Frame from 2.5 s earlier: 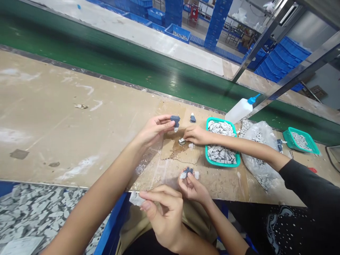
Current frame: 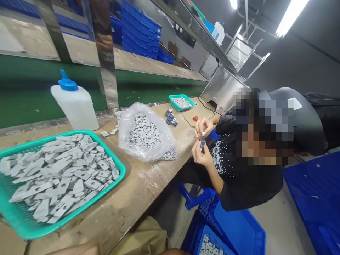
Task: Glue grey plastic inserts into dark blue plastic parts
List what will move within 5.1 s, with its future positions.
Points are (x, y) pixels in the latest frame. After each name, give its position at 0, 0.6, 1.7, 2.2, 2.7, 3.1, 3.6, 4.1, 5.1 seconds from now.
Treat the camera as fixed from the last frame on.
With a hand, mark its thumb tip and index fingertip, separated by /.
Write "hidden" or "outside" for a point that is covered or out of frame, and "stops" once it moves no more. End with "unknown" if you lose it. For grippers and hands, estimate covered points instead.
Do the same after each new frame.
right hand: (197, 153)/(203, 159) (199, 145)/(210, 153) outside outside unknown

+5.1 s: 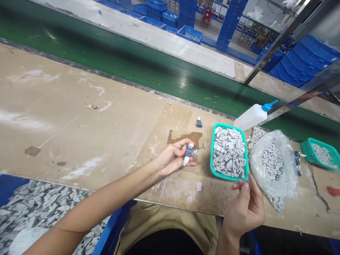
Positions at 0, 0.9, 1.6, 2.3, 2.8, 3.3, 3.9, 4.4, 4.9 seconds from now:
dark blue plastic part: (189, 152) (184, 140) (178, 134) (179, 112) (185, 93) (170, 87) stops
grey plastic insert: (190, 146) (187, 133) (179, 129) (182, 107) hidden hidden hidden hidden hidden
dark blue plastic part: (199, 123) (199, 123) (199, 123) (199, 123) (199, 123) (198, 123) (189, 130) (182, 126) (181, 126)
grey plastic insert: hidden hidden (234, 141) (234, 142) (234, 143) (226, 143) (216, 144) (191, 147) (185, 147)
left hand: (189, 153)/(191, 146) (186, 139)/(187, 131) (175, 131)/(176, 124) (185, 110)/(181, 106) (189, 91)/(187, 87) (201, 125)/(210, 123) (191, 135)/(190, 129) (180, 132)/(180, 127) (180, 131)/(181, 127)
right hand: (247, 183)/(250, 175) (221, 150)/(219, 145) (233, 142)/(235, 139) (237, 143)/(235, 135) (235, 144)/(231, 139) (230, 140)/(226, 139) (218, 148)/(215, 143) (195, 152)/(193, 146) (191, 151)/(185, 147)

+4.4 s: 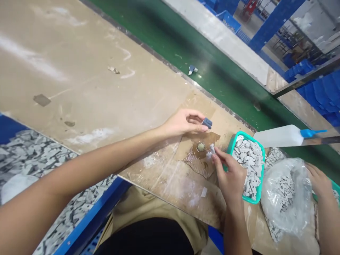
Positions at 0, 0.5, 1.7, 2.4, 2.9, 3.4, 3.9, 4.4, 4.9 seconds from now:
dark blue plastic part: (207, 123) (190, 125) (194, 130) (197, 126) (208, 141) (211, 151) (207, 149) (236, 143) (331, 137)
grey plastic insert: (211, 149) (203, 147) (199, 146) (210, 144) (223, 145) (214, 148) (209, 146) (213, 141) (208, 118)
left hand: (210, 132)/(207, 125) (209, 131)/(209, 125) (209, 134)/(210, 131) (208, 134)/(207, 129) (211, 151)/(209, 143) (211, 158)/(210, 150) (209, 153)/(210, 149) (215, 145)/(213, 139) (210, 118)/(207, 114)
right hand: (215, 157)/(214, 150) (209, 153)/(203, 147) (204, 153)/(199, 145) (214, 151)/(211, 142) (226, 152)/(225, 144) (222, 157)/(218, 149) (218, 159)/(213, 146) (243, 156)/(244, 139) (245, 151)/(239, 149)

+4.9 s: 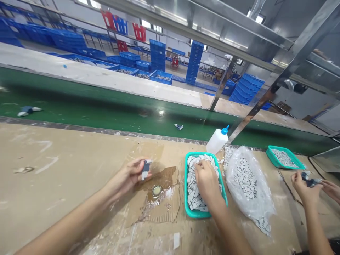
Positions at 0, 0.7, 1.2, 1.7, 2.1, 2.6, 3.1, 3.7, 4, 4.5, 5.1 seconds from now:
dark blue plastic part: (146, 169) (160, 119) (154, 116) stops
dark blue and grey plastic part: (179, 127) (179, 127) (170, 123) (169, 126) (56, 133) stops
bunch of dark blue plastic parts: hidden hidden (215, 131) (215, 131) (207, 130) (206, 134) (190, 128) (169, 146) (164, 147) (162, 149) (162, 149)
dark blue plastic part: hidden hidden hidden hidden hidden hidden hidden hidden hidden (145, 166) (140, 160)
grey plastic insert: hidden (189, 170) (190, 170) (193, 170) (187, 170) (186, 169) (186, 170) (187, 172) (191, 169) (170, 177) (154, 191)
left hand: (149, 162)/(149, 158) (153, 120)/(149, 117) (172, 126)/(170, 123) (165, 129)/(168, 124) (200, 138)/(197, 128) (204, 137)/(201, 135) (193, 129)/(187, 131) (176, 149)/(175, 144) (167, 152)/(165, 144) (145, 161)/(155, 158) (142, 162)/(146, 160)
right hand: (197, 168)/(193, 169) (194, 173)/(187, 169) (206, 182)/(204, 171) (219, 159)/(209, 155) (195, 173)/(187, 167) (192, 174)/(185, 167) (192, 174)/(184, 167) (192, 174)/(185, 169) (194, 173)/(190, 167) (172, 184)/(173, 173) (160, 194)/(154, 190)

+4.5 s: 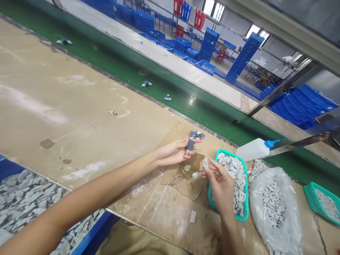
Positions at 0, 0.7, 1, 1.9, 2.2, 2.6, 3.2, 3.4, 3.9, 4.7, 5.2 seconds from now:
dark blue plastic part: (191, 145) (180, 139) (180, 142) (192, 158) (194, 162) (197, 163) (197, 163) (196, 163) (190, 158) (181, 99) (168, 91)
grey plastic insert: (206, 163) (186, 167) (186, 168) (202, 163) (199, 163) (200, 163) (198, 162) (197, 161) (192, 152) hidden hidden
dark blue plastic part: (206, 111) (206, 111) (206, 111) (206, 111) (206, 111) (206, 111) (206, 111) (206, 111) (206, 111) (206, 111) (219, 106)
left hand: (193, 140)/(200, 142) (189, 140)/(191, 140) (190, 144)/(192, 143) (195, 166)/(197, 160) (196, 170)/(197, 164) (198, 169)/(200, 164) (199, 169)/(199, 165) (198, 169)/(198, 165) (190, 157)/(193, 151) (183, 102)/(182, 99) unknown
right hand: (208, 169)/(208, 160) (191, 172)/(187, 167) (189, 173)/(186, 167) (207, 169)/(205, 162) (205, 170)/(202, 162) (205, 171)/(202, 162) (208, 173)/(200, 161) (206, 173)/(198, 161) (230, 173)/(236, 161) (245, 174)/(252, 167) unknown

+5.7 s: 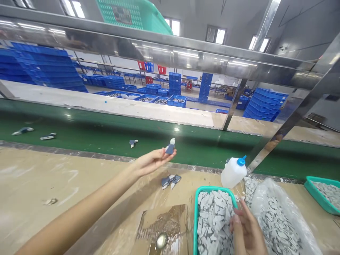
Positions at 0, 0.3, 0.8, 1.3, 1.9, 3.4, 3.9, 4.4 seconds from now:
dark blue plastic part: (171, 147) (178, 223) hidden hidden outside hidden hidden hidden
dark blue plastic part: hidden (229, 186) (229, 186) (229, 186) (229, 186) (229, 186) (184, 166) (193, 196)
left hand: (168, 153)/(172, 149) (178, 189)/(189, 188) outside/(203, 228) outside/(223, 250) outside/(206, 220) (190, 148)/(185, 150) (178, 154)/(174, 157) (194, 182)/(189, 178)
right hand: (237, 215)/(240, 203) (236, 214)/(238, 197) (234, 213)/(231, 196) (232, 212)/(228, 196) (294, 227)/(291, 228) unknown

